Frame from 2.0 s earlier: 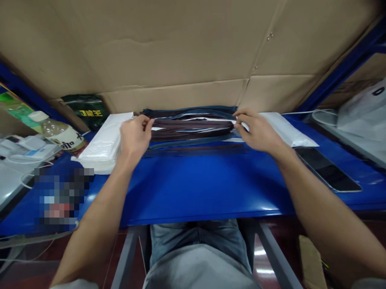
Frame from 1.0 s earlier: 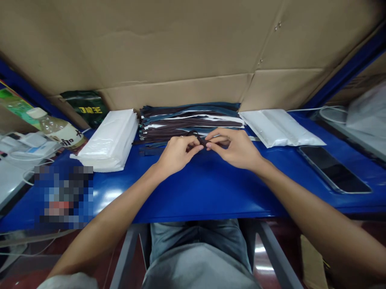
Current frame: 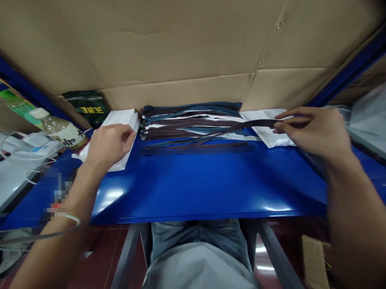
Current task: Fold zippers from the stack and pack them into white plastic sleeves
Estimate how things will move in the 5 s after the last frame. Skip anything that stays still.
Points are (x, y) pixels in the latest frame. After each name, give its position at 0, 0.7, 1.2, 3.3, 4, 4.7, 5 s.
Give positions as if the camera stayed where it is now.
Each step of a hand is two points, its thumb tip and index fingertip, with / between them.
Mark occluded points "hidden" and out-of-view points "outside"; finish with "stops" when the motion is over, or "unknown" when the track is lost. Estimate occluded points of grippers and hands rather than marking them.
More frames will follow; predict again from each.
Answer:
brown zipper: (222, 131) (220, 130) (217, 123) (210, 143) (213, 145) (194, 143) (194, 148)
right hand: (273, 126)/(269, 119) (257, 119)/(257, 112) (210, 135)/(215, 140) (260, 133)/(266, 139) (238, 128)/(234, 138) (236, 137)/(240, 143) (232, 137)/(233, 138)

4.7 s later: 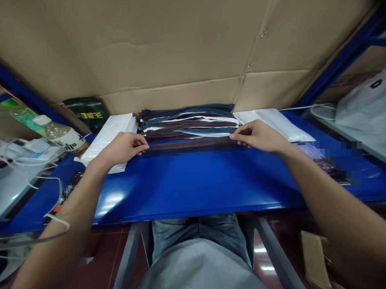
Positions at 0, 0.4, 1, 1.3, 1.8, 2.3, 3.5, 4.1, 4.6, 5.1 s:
dark teal zipper: hidden (188, 140) (180, 137) (190, 131) (185, 136) (191, 125) (196, 142) (192, 149) stops
left hand: (150, 147)/(148, 150) (145, 146)/(147, 145) (158, 139)/(156, 142) (185, 137)/(183, 145) (185, 141)/(185, 150) (161, 135)/(157, 129) (143, 149)/(140, 153) unknown
right hand: (229, 137)/(234, 142) (226, 137)/(227, 138) (198, 138)/(195, 138) (183, 141)/(185, 145) (190, 138)/(189, 142) (243, 118)/(244, 122) (253, 137)/(252, 132) (241, 130)/(247, 130) (209, 131)/(212, 132) (199, 140)/(199, 140)

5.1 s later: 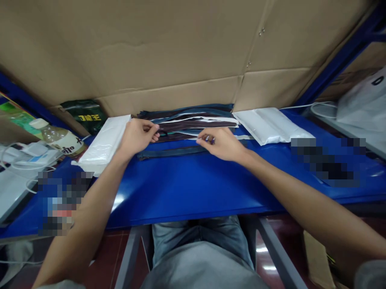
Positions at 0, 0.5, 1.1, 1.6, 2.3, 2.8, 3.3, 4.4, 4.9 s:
brown zipper: (180, 136) (189, 142) (189, 133) (189, 127) (200, 144) (195, 145) (191, 150) stops
left hand: (160, 126)/(160, 132) (194, 145)/(196, 144) (177, 132)/(177, 134) unknown
right hand: (198, 141)/(198, 141) (193, 145)/(195, 153) (202, 135)/(206, 138) (234, 127)/(236, 130) (203, 141)/(204, 139) (253, 141)/(251, 134) (236, 133)/(246, 133) (189, 150)/(188, 152) (197, 144)/(195, 148)

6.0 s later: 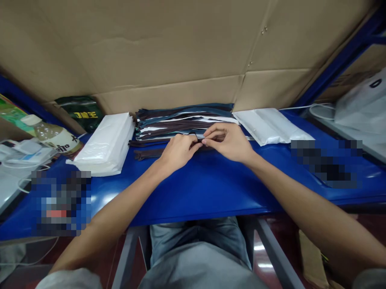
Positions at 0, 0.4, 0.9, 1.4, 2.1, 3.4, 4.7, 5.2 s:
brown zipper: (200, 140) (198, 137) (191, 150) stops
white zipper: hidden hidden hidden (189, 137) (180, 135) (189, 129) (223, 130) (209, 144)
left hand: (201, 144)/(198, 150) (182, 141)/(180, 147) (140, 155)/(135, 161) (142, 144)/(142, 139) (171, 130)/(169, 136) unknown
right hand: (201, 142)/(206, 137) (214, 136)/(216, 131) (248, 141)/(251, 135) (230, 128)/(235, 127) (186, 142)/(183, 143) (250, 127)/(250, 130) (244, 129)/(244, 135) unknown

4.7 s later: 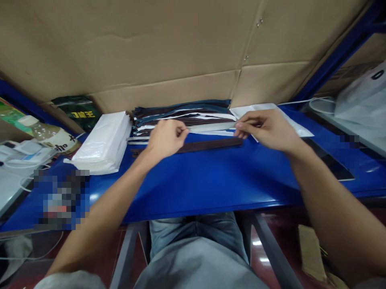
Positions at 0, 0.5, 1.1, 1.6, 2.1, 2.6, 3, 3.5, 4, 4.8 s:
white zipper: (209, 128) (202, 142) (190, 146) stops
brown zipper: hidden hidden (184, 130) (177, 129) (189, 130) (186, 134) (184, 134) (185, 121) (191, 139) (194, 136)
left hand: (186, 132)/(185, 137) (138, 154)/(134, 160) (142, 134)/(143, 129) (154, 124)/(153, 125) (184, 137)/(181, 142) (187, 139)/(184, 148) (187, 139)/(179, 150) (134, 121)/(132, 127) (192, 147)/(185, 152) (141, 145)/(139, 150)

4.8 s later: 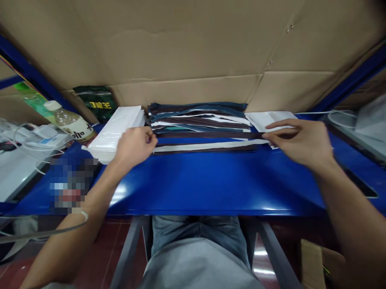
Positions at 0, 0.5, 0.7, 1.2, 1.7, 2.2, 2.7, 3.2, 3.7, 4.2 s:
brown zipper: (208, 135) (204, 146) (203, 147) hidden hidden hidden hidden hidden hidden hidden
bundle of assorted zippers: (204, 149) (204, 149) (204, 149) (205, 147) (203, 148) (202, 149) (220, 153) (228, 118) (212, 128) (210, 130)
left hand: (156, 139)/(154, 144) (151, 147)/(145, 153) (162, 144)/(156, 148) (194, 151)/(197, 150) (192, 147)/(192, 148) (198, 147)/(201, 150) (210, 153)/(197, 169) (206, 129)/(200, 142) (198, 106)/(210, 106) (203, 108)/(203, 104)
right hand: (262, 136)/(264, 130) (256, 144)/(261, 139) (250, 143)/(255, 138) (207, 153)/(200, 153) (205, 151)/(204, 150) (206, 150)/(210, 156) (218, 156)/(228, 162) (219, 138)/(218, 144) (203, 135)/(203, 146) (204, 131)/(198, 153)

